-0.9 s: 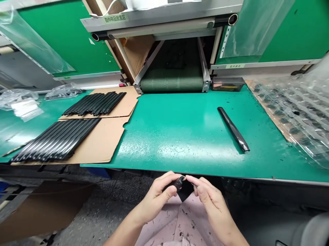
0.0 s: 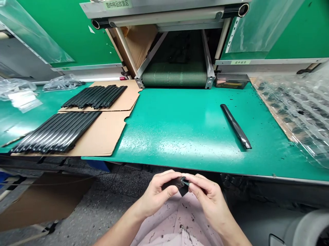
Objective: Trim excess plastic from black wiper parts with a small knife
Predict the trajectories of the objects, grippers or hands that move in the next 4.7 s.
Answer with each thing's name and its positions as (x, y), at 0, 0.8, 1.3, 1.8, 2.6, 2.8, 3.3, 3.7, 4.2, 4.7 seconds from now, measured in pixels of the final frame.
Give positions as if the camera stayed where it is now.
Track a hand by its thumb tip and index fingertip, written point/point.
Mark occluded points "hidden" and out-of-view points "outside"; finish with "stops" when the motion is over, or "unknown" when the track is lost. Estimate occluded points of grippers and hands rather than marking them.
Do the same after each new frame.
long black plastic wiper part: (174, 183) (163, 181) (156, 155) (163, 134) (162, 139) (163, 141) (161, 140) (158, 136) (161, 140) (159, 140)
small knife with pink handle: (195, 187) (189, 187) (201, 178) (191, 163) (191, 160) (190, 164) (189, 166) (190, 166) (190, 164) (191, 170)
left hand: (178, 190)/(187, 178) (167, 180)/(169, 174) (179, 172)/(190, 166) (164, 123)/(163, 119) (172, 129)/(170, 130) (171, 129)/(169, 130) (170, 128)/(168, 129) (158, 128)/(163, 123) (162, 130)/(167, 127) (160, 130)/(165, 126)
right hand: (189, 185)/(182, 174) (184, 185)/(175, 174) (188, 176)/(188, 170) (182, 158)/(181, 151) (164, 175)/(179, 167) (165, 175)/(182, 172) (164, 178)/(183, 174) (167, 180)/(185, 173) (165, 177)/(182, 171) (161, 189)/(181, 182)

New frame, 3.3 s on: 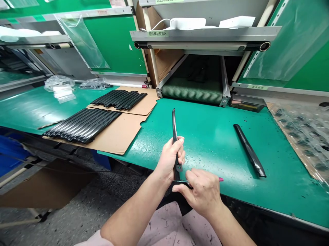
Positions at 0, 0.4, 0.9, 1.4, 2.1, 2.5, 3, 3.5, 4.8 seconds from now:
long black plastic wiper part: (175, 149) (172, 144) (174, 149) (173, 149) (166, 142) (168, 141) (171, 139) (184, 159) (172, 148)
small knife with pink handle: (199, 181) (200, 181) (200, 179) (201, 185) (192, 208) (199, 185) (199, 187) (210, 179) (192, 199)
left hand: (186, 139)/(183, 139) (174, 137)/(179, 133) (177, 140)/(182, 138) (176, 139)/(180, 136) (170, 134)/(174, 144) (169, 137)/(174, 149) (174, 139)/(177, 153) (187, 148)/(186, 165) (168, 138)/(183, 137)
right hand: (173, 187)/(191, 188) (177, 190)/(193, 187) (175, 187)/(191, 184) (170, 198)/(189, 196) (175, 201)/(179, 203) (190, 182)/(186, 176) (189, 184)/(186, 179) (197, 177)/(196, 168) (182, 202)/(173, 181)

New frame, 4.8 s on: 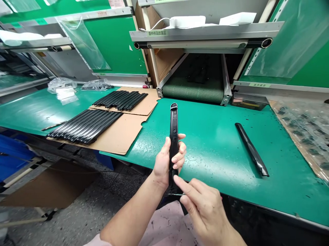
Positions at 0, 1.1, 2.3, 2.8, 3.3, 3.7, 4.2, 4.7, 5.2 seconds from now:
long black plastic wiper part: (174, 148) (188, 149) (178, 155) (169, 150) (152, 139) (153, 141) (175, 152) (178, 152) (175, 150)
small knife with pink handle: (194, 199) (201, 188) (207, 186) (214, 177) (209, 188) (205, 188) (208, 186) (205, 187) (205, 187)
left hand: (169, 137)/(184, 137) (187, 143)/(201, 145) (178, 142)/(187, 143) (165, 138)/(174, 136) (157, 144)/(163, 136) (150, 142)/(160, 134) (171, 139)/(182, 137) (177, 140)/(189, 140) (173, 138)/(184, 138)
right hand: (184, 202)/(174, 181) (191, 184)/(199, 204) (190, 181)/(192, 191) (199, 176)/(198, 165) (191, 179)/(193, 168) (194, 178)/(192, 171) (195, 180)/(189, 175) (196, 178)/(205, 200) (195, 181)/(198, 194)

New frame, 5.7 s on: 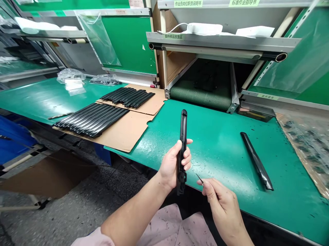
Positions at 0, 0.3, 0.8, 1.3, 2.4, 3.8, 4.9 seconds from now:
long black plastic wiper part: (182, 152) (182, 156) (183, 160) (174, 146) (174, 147) (176, 154) (186, 160)
small knife with pink handle: (209, 189) (210, 196) (204, 190) (212, 172) (201, 182) (201, 191) (206, 189)
left hand: (182, 141)/(192, 141) (190, 142)/(189, 146) (190, 145)/(190, 149) (188, 150)/(185, 159) (181, 135)/(181, 138) (184, 138)/(184, 142) (190, 142)/(192, 154)
right hand: (205, 184)/(197, 184) (199, 190)/(197, 190) (195, 185)/(197, 184) (195, 167)/(196, 172) (190, 183)/(194, 183) (176, 195)/(193, 199) (182, 190)/(195, 193)

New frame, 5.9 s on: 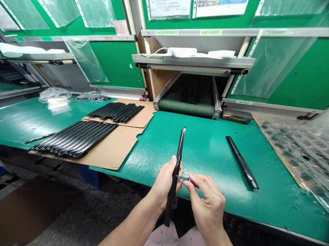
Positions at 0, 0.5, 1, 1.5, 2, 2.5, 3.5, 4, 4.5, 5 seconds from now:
long black plastic wiper part: (175, 176) (186, 177) (175, 174) (174, 166) (168, 178) (171, 189) (171, 164) (137, 151) (144, 153) (146, 157)
small knife with pink handle: (196, 183) (220, 150) (209, 175) (204, 187) (205, 185) (205, 176) (183, 207) (199, 192) (200, 190) (202, 193)
left hand: (179, 155)/(179, 169) (188, 168)/(188, 186) (178, 177)/(174, 178) (178, 168)/(177, 176) (174, 181)/(170, 182) (181, 189)/(182, 185) (170, 151)/(179, 151) (134, 165)/(153, 149) (149, 178)/(164, 160) (147, 183)/(167, 164)
right hand: (190, 182)/(188, 174) (211, 144)/(211, 140) (196, 177)/(194, 167) (185, 205)/(205, 195) (189, 192)/(202, 189) (180, 174)/(190, 176) (173, 200)/(167, 193) (179, 189)/(177, 183) (179, 185)/(178, 188) (178, 185)/(185, 200)

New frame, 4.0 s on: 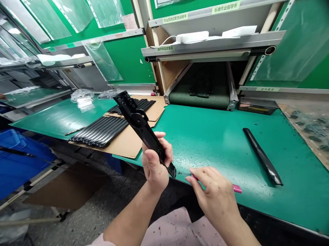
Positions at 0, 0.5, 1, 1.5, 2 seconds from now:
long black plastic wiper part: (149, 138) (156, 141) (157, 144) (174, 153) (173, 158)
small knife with pink handle: (212, 182) (213, 180) (215, 182) (207, 182) (201, 193)
left hand: (147, 151)/(164, 137) (161, 163)/(175, 147) (159, 167)/(178, 151) (176, 132)/(176, 136) (178, 134)/(179, 138)
right hand: (191, 177)/(189, 172) (190, 174)/(190, 176) (190, 174)/(197, 188) (178, 193)/(192, 182) (179, 205)/(192, 200)

